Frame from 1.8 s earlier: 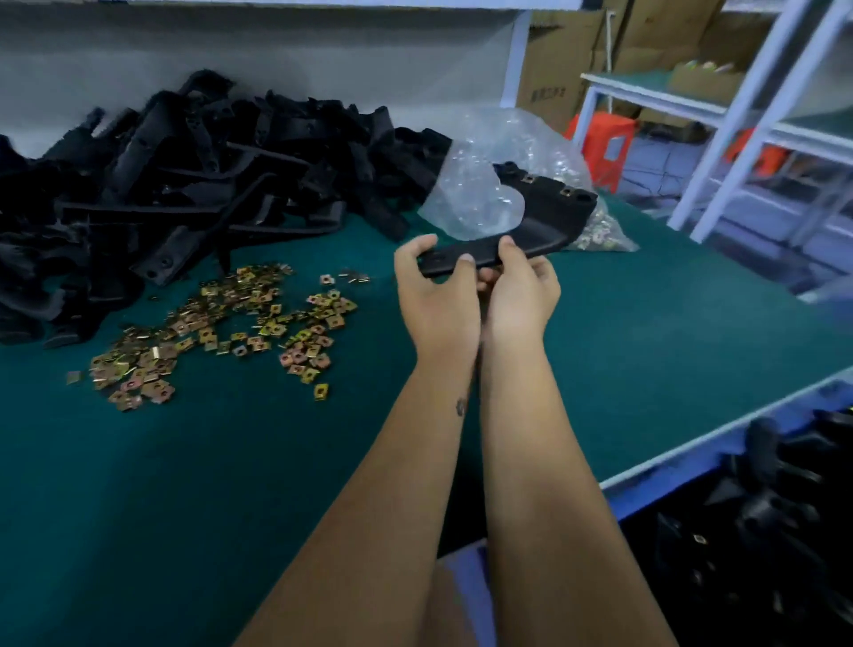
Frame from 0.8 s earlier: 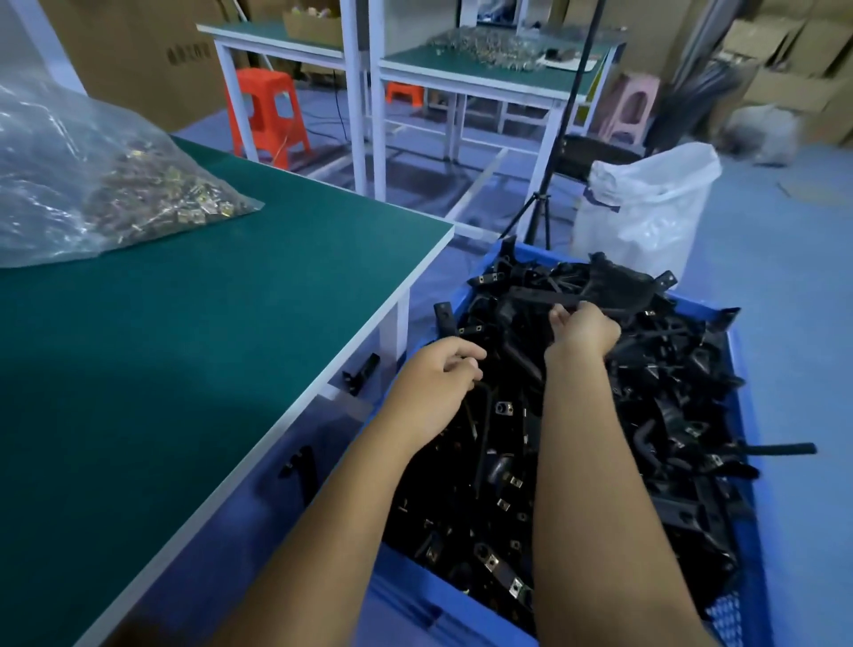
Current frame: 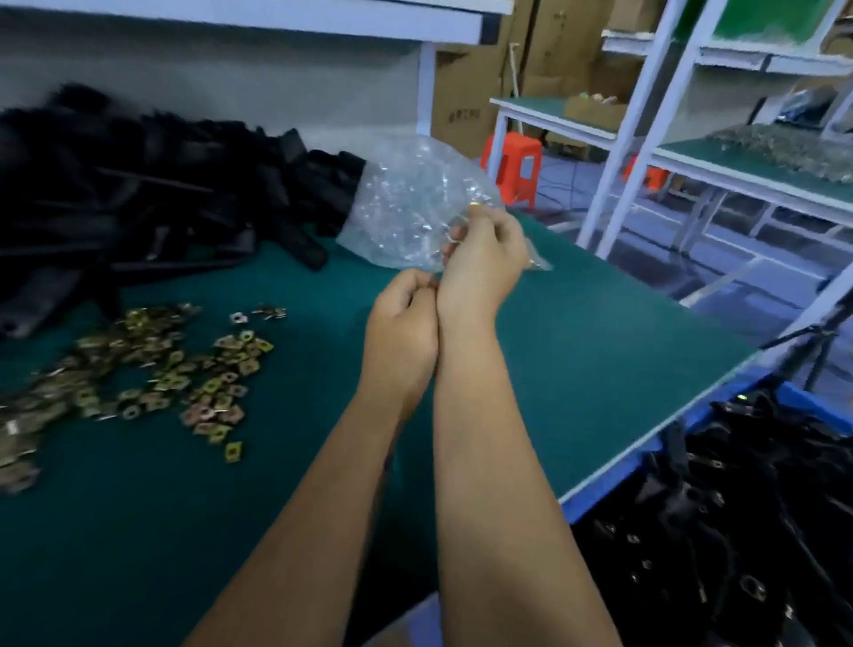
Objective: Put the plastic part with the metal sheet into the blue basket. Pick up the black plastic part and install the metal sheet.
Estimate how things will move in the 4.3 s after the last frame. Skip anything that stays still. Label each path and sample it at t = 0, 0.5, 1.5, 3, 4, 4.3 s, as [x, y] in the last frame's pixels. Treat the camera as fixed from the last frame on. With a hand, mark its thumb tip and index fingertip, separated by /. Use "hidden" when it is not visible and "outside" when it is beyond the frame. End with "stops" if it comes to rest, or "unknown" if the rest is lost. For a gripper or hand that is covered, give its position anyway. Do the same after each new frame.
black plastic part: [173, 267] [173, 267] [173, 267] [26, 282] [34, 305] [48, 305]
left hand: [428, 300]/[445, 307] [64, 314]/[93, 300] outside [80, 275]/[95, 289] [117, 307]/[119, 291] [136, 307]/[139, 292]
right hand: [468, 231]/[463, 219] [130, 318]/[128, 318] [197, 292]/[169, 285] [212, 277]/[181, 262] [177, 293]/[165, 274] [177, 288]/[164, 275]

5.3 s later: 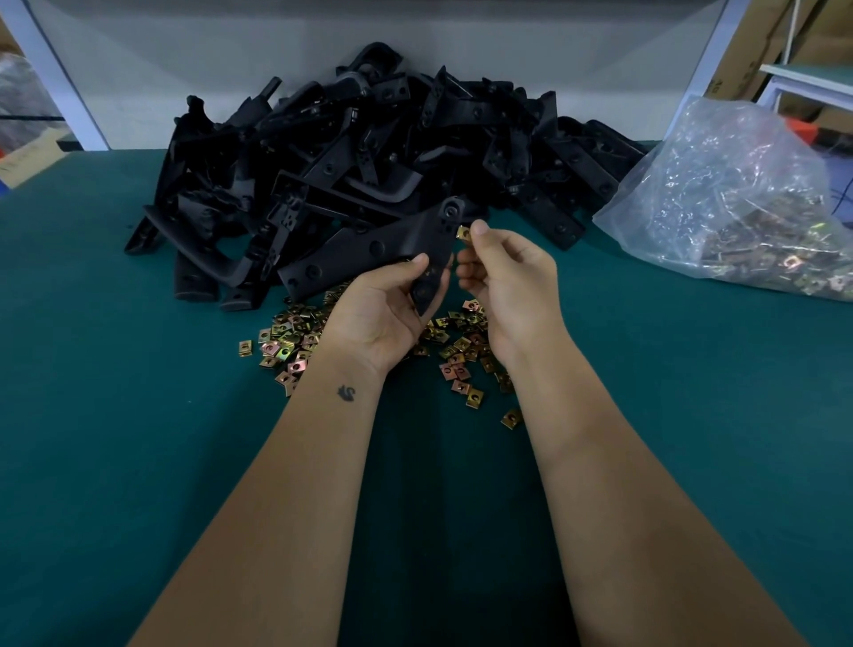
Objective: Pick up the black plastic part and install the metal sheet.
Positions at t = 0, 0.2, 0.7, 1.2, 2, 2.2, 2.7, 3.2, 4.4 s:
black plastic part: [391, 248] [388, 251] [384, 250] [389, 245] [387, 244] [389, 245] [391, 244] [376, 237] [349, 241]
small brass metal clip: [464, 233] [458, 236] [448, 237] [453, 236] [449, 239] [452, 238] hidden hidden [400, 216]
left hand: [429, 259]/[437, 244] [426, 264]/[439, 248] [423, 244]/[436, 246] [429, 246]/[444, 247] [426, 247]/[439, 247] [427, 248]/[445, 246] [431, 253]/[444, 250] [423, 248]/[421, 239] [387, 242]/[395, 236]
right hand: [473, 229]/[464, 243] [466, 229]/[458, 245] [456, 231]/[446, 244] [450, 241]/[450, 243] [447, 246]/[452, 254] [449, 243]/[454, 253] [445, 249]/[455, 263] [439, 240]/[437, 251] [427, 289]/[419, 275]

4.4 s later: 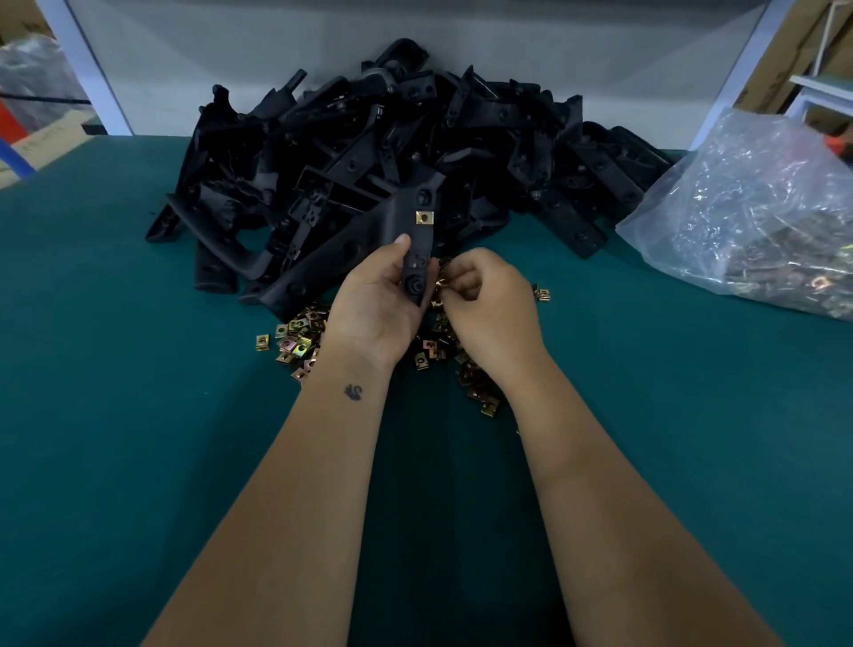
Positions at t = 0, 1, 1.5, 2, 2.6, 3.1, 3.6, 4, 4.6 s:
small brass metal clip: [424, 217] [439, 224] [436, 223] [438, 218] [430, 221] [438, 228] [436, 233] [424, 229] [427, 220]
small brass metal clip: hidden [446, 261] [442, 257] [448, 239] [443, 247] [448, 240] [448, 249] [471, 233] [462, 246]
left hand: [409, 243]/[418, 238] [439, 261]/[412, 242] [436, 257]/[417, 246] [439, 254]/[415, 231] [435, 253]/[401, 229] [442, 252]/[412, 234] [436, 246]/[422, 240] [425, 247]/[403, 234] [416, 242]/[422, 238]
right hand: [446, 291]/[439, 277] [453, 262]/[442, 248] [440, 270]/[439, 251] [449, 252]/[447, 243] [447, 256]/[442, 258] [459, 244]/[451, 245] [456, 252]/[446, 249] [483, 238]/[473, 236] [467, 253]/[467, 250]

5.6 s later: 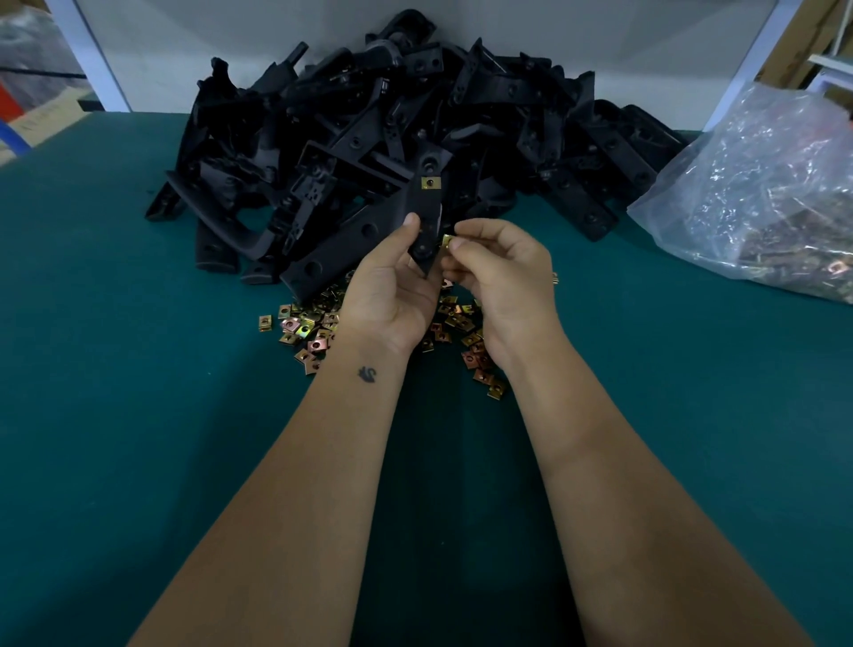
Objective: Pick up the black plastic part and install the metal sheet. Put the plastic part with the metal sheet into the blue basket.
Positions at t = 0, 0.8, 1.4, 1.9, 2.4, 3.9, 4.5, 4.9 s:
black plastic part: [381, 224] [388, 222] [390, 217] [387, 207] [387, 203] outside outside hidden
small brass metal clip: [431, 183] [445, 188] [448, 183] [451, 174] [454, 177] hidden hidden hidden
left hand: [422, 221]/[439, 221] [432, 229]/[443, 227] [433, 224]/[450, 225] [442, 221]/[464, 212] [448, 227]/[453, 217] [829, 315]/[834, 319] outside outside
right hand: [451, 248]/[452, 234] [452, 244]/[453, 234] [455, 236]/[458, 221] [460, 221]/[436, 222] [452, 231]/[431, 245] [831, 266]/[808, 279] outside outside

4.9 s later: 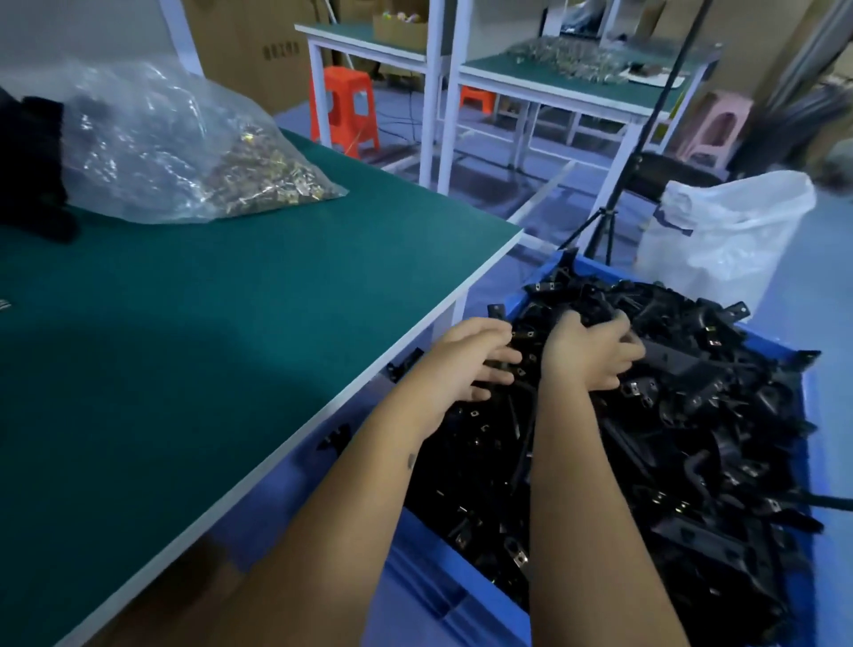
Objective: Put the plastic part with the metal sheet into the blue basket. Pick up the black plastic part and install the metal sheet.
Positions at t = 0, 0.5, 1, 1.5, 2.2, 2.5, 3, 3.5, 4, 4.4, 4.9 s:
left hand: [504, 330]/[517, 328] [47, 272]/[65, 260] outside outside outside outside outside outside outside outside outside
right hand: [577, 318]/[619, 314] [89, 208]/[71, 172] outside outside/[8, 225] outside outside outside outside outside outside outside

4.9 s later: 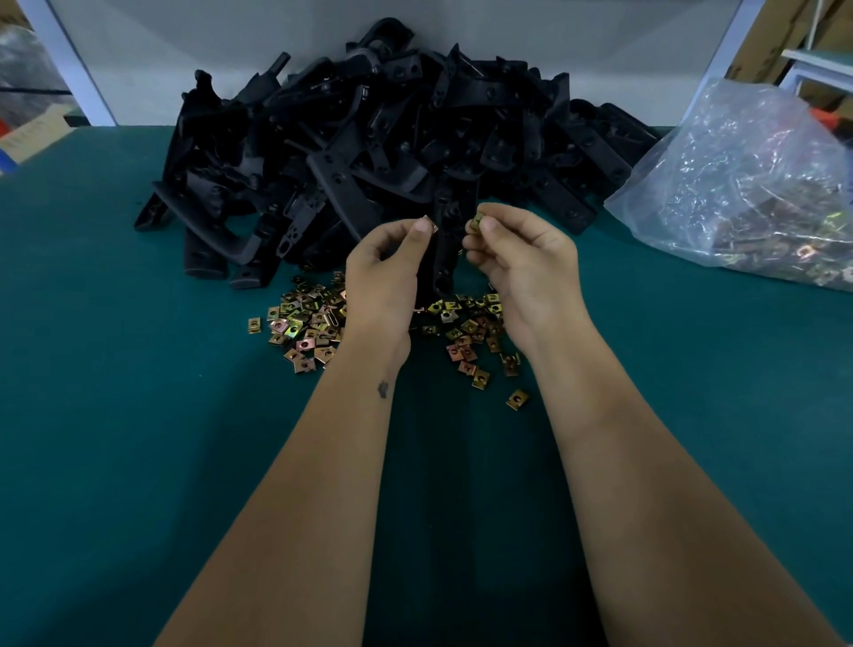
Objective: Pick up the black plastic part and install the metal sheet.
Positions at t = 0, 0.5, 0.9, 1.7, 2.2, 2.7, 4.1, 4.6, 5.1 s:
black plastic part: [373, 220] [366, 218] [370, 213] [379, 215] [381, 214] [383, 213] [309, 213] [319, 217] [330, 217]
small brass metal clip: [476, 223] [476, 212] [467, 222] [470, 223] [464, 225] [460, 232] [374, 183] [385, 191] [396, 196]
left hand: [425, 224]/[437, 230] [421, 227]/[436, 223] [438, 227]/[425, 199] [456, 250]/[451, 214] [451, 250]/[450, 210] [467, 250]/[454, 214] [390, 208]/[383, 200] [397, 215]/[385, 205] [406, 218]/[398, 209]
right hand: [482, 229]/[476, 216] [479, 228]/[478, 209] [467, 234]/[470, 216] [472, 230]/[461, 218] [465, 232]/[463, 226] [458, 237]/[457, 236] [417, 295]/[410, 294] [403, 319]/[387, 315] [446, 257]/[414, 234]

